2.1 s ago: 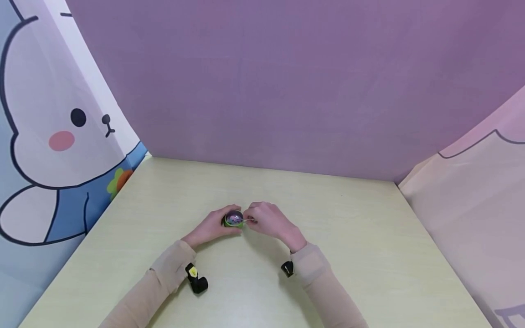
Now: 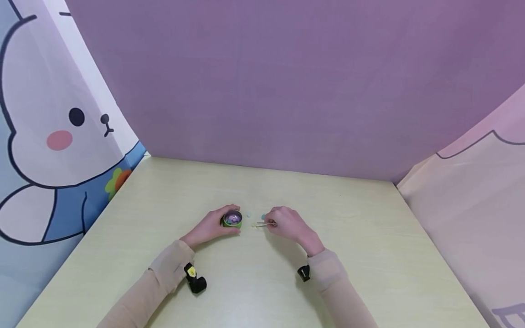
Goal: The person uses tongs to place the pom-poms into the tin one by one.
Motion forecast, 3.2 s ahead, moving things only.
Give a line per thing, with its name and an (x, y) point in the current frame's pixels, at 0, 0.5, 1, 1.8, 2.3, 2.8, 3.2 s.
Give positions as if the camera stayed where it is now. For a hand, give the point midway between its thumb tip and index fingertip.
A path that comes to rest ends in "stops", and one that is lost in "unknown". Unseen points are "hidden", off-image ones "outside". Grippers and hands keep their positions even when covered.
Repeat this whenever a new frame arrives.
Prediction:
metal tweezers: (265, 224) (266, 224) (265, 224) (265, 223) (262, 220) (257, 218) (252, 216)
yellow pom-pom: (254, 226) (254, 226) (254, 226) (255, 225) (253, 221) (248, 218) (242, 217)
right hand: (267, 226) (268, 228) (269, 227) (267, 223) (264, 221) (258, 218) (252, 217)

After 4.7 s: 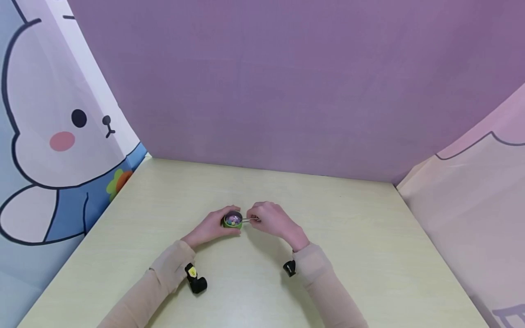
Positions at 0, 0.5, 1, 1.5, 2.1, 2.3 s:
metal tweezers: (248, 220) (255, 218) (258, 219) (262, 224) stops
right hand: (248, 221) (255, 219) (259, 221) (262, 226) stops

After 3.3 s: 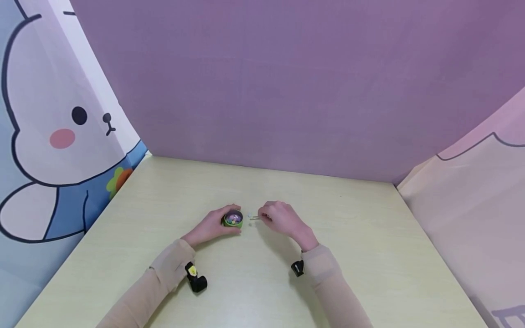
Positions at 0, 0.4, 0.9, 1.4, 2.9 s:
metal tweezers: (258, 218) (257, 215) (251, 215) (247, 217) (263, 213)
pale cream pom-pom: (250, 220) (248, 217) (242, 216) (239, 217) hidden
right hand: (260, 218) (258, 215) (250, 215) (247, 217) (263, 213)

